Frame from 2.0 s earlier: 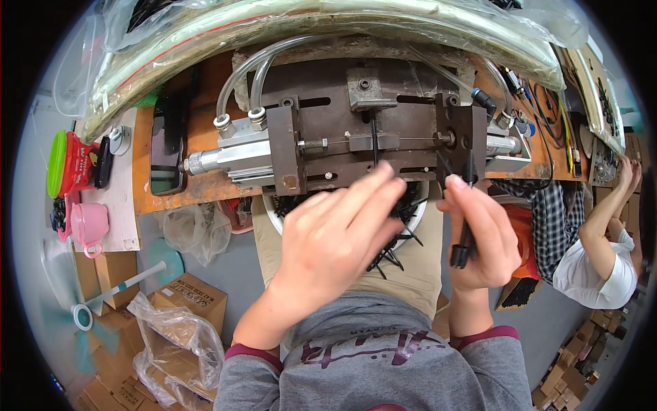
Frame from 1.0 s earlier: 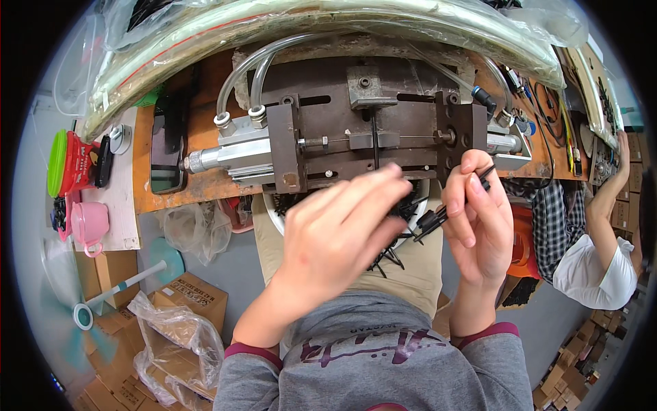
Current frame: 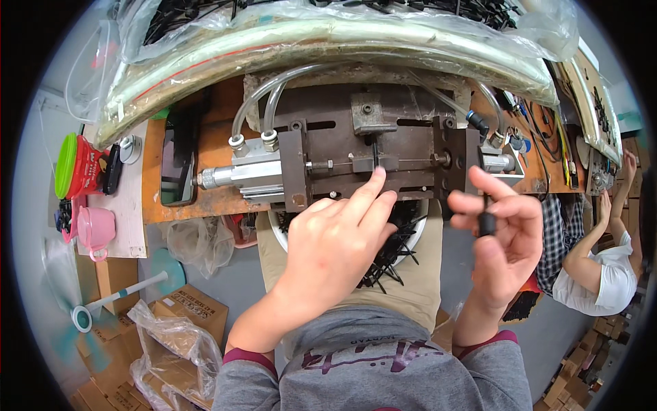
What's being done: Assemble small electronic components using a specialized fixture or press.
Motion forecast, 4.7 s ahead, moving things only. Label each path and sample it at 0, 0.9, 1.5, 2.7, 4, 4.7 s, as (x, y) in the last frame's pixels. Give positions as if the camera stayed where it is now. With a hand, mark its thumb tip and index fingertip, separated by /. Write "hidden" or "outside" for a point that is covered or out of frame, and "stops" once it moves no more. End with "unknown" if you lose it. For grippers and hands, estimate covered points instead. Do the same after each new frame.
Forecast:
bunch of black plastic wands: (487, 214) (376, 154) hidden hidden hidden hidden
black plastic wand: hidden hidden hidden hidden (337, 178) (377, 151)
bunch of black plastic wands: hidden hidden hidden hidden (419, 14) outside
left hand: (383, 228)/(383, 203) outside (380, 229)/(388, 204) (383, 228)/(381, 208) (369, 233)/(359, 181) (381, 220)/(380, 206)
right hand: (473, 237)/(494, 204) (387, 219)/(389, 202) (439, 6)/outside outside (438, 19)/(421, 0) outside

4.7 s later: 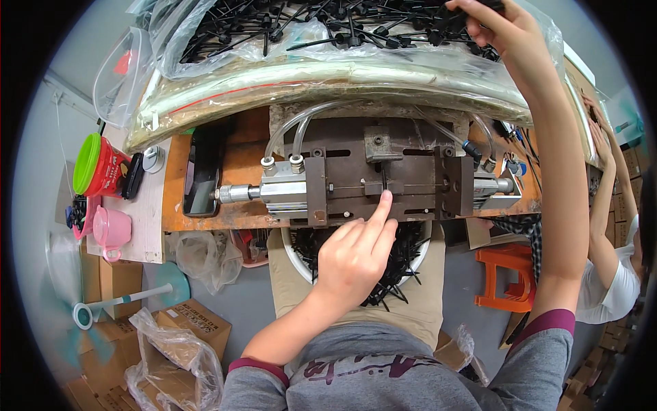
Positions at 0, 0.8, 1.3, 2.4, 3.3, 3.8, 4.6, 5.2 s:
bunch of black plastic wands: (483, 8) (438, 187) (479, 180) (472, 184) (489, 174) (500, 213) (447, 212) (456, 208)
black plastic wand: hidden hidden hidden hidden (388, 230) (385, 177) hidden hidden
black plastic wand: hidden hidden hidden hidden hidden hidden (386, 198) (385, 175)
left hand: (388, 239)/(387, 226) (399, 267)/(398, 234) (386, 239)/(386, 224) (386, 243)/(388, 225) (395, 275)/(391, 239) (384, 238)/(387, 219) (384, 255)/(392, 231) (382, 239)/(388, 220)
right hand: outside/(459, 6) (454, 159)/(441, 161) (480, 174)/(471, 163) (480, 178)/(468, 164) (496, 172)/(488, 157) (481, 201)/(493, 181) (426, 220)/(428, 194) (427, 244)/(449, 215)

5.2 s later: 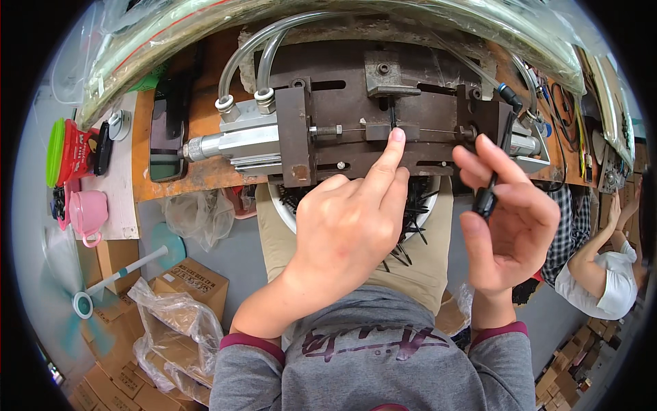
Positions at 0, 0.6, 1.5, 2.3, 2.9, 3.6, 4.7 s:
bunch of black plastic wands: (495, 173) (393, 117) hidden hidden hidden hidden hidden
left hand: (387, 198)/(396, 175) (382, 271)/(378, 248) outside outside (380, 256)/(390, 249) (370, 209)/(377, 185) (337, 240)/(332, 218)
right hand: (450, 214)/(486, 182) (406, 199)/(403, 179) (401, 201)/(397, 191) (413, 258)/(403, 242) (419, 255)/(413, 242) (406, 263)/(398, 249) (550, 138)/(572, 117)

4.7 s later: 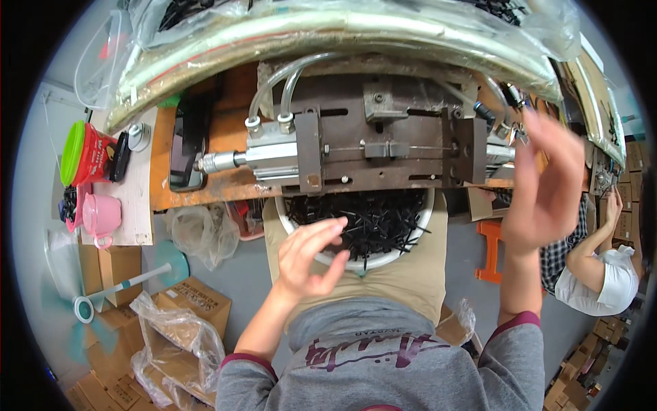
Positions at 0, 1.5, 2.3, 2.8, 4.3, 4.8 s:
bunch of black plastic wands: hidden outside outside (481, 6) (489, 170) (496, 172)
left hand: (340, 249)/(337, 226) (363, 273)/(368, 262) (378, 281)/(387, 263) (374, 234)/(369, 198) (384, 208)/(386, 190) (404, 268)/(412, 228)
right hand: (514, 142)/(529, 119) outside outside outside (478, 171)/(474, 161) (468, 185)/(461, 160)

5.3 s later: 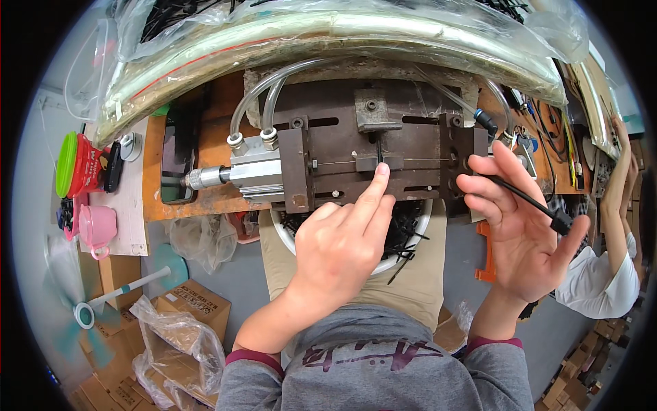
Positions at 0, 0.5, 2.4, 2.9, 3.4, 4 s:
bunch of black plastic wands: (518, 193) (416, 186) hidden hidden hidden hidden
bunch of black plastic wands: hidden hidden outside outside (422, 124) outside
black plastic wand: hidden hidden hidden hidden (413, 178) (382, 149)
left hand: (376, 220)/(382, 201) (377, 239)/(381, 220) (382, 298)/(381, 274) (385, 284)/(390, 253) (401, 221)/(393, 154) (375, 226)/(387, 204)
right hand: (591, 228)/(497, 148) (408, 235)/(424, 215) outside outside (427, 165)/(418, 122) outside

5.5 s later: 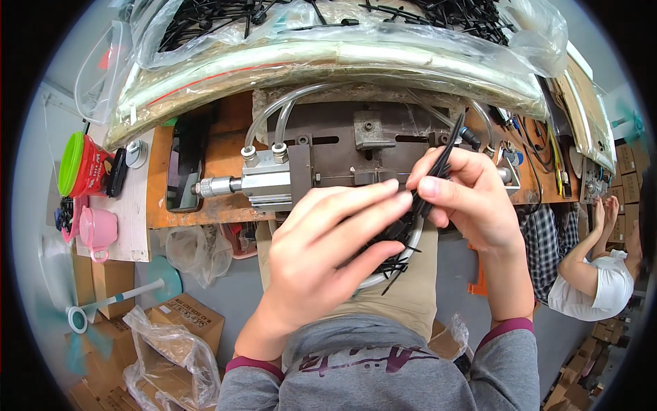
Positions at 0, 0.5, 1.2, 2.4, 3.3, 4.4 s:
bunch of black plastic wands: (433, 177) (467, 189) (464, 209) (438, 220) (416, 242) (433, 211)
left hand: (391, 245)/(399, 197) (377, 247)/(378, 223) (384, 239)/(388, 212) (359, 218)/(365, 199) (326, 233)/(334, 212) (370, 229)/(375, 210)
right hand: (424, 183)/(410, 179) (469, 180)/(465, 174) (461, 202)/(457, 197) (426, 217)/(422, 225) (418, 239)/(410, 235) (418, 257)/(433, 233)

